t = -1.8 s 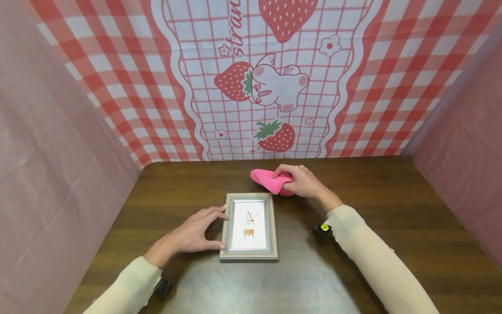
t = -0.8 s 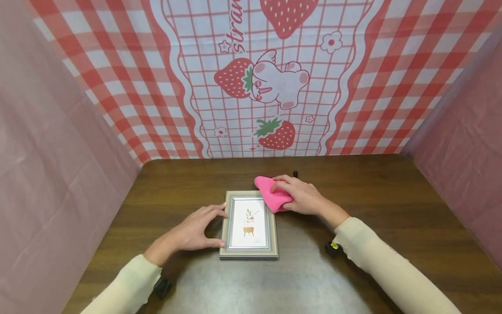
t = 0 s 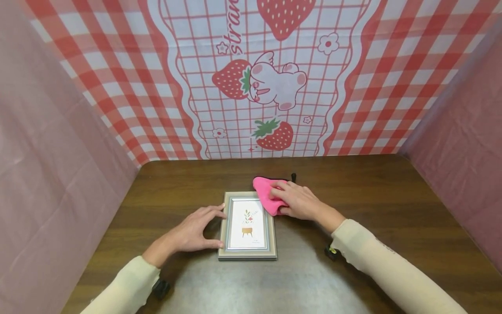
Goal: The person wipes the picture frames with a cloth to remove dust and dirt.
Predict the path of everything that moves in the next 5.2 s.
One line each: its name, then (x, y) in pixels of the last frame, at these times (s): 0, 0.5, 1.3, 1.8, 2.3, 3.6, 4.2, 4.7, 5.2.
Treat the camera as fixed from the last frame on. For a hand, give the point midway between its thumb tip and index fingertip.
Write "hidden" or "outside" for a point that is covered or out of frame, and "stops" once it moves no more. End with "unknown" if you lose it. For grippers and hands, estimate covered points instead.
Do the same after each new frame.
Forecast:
pink cleaning cloth: (272, 195) (272, 201) (273, 227) (273, 242) (272, 233) (269, 199) (270, 208) (271, 226) (272, 244)
right hand: (279, 206) (281, 214) (284, 244) (286, 257) (284, 246) (278, 209) (280, 221) (283, 241) (286, 260)

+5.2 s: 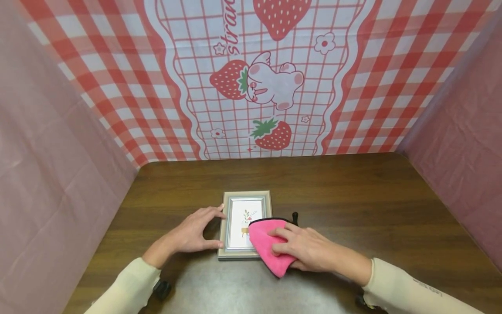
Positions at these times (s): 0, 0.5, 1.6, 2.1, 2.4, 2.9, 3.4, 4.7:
pink cleaning cloth: (271, 243) (272, 240) (268, 198) (271, 192) (280, 193) (275, 198) (271, 200) (275, 235)
right hand: (285, 259) (283, 253) (276, 209) (278, 200) (284, 192) (274, 191) (271, 193) (276, 231)

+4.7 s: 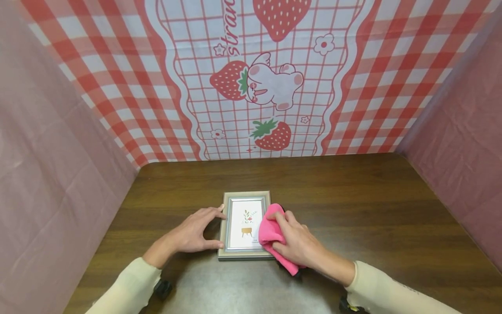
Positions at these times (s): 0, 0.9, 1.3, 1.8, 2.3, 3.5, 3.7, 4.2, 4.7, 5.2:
pink cleaning cloth: (275, 235) (272, 215) (270, 202) (270, 198) (271, 205) (275, 240) (274, 236) (272, 210) (273, 203) (297, 200)
right hand: (276, 231) (272, 209) (271, 196) (271, 193) (272, 200) (276, 236) (276, 231) (272, 204) (275, 197) (297, 193)

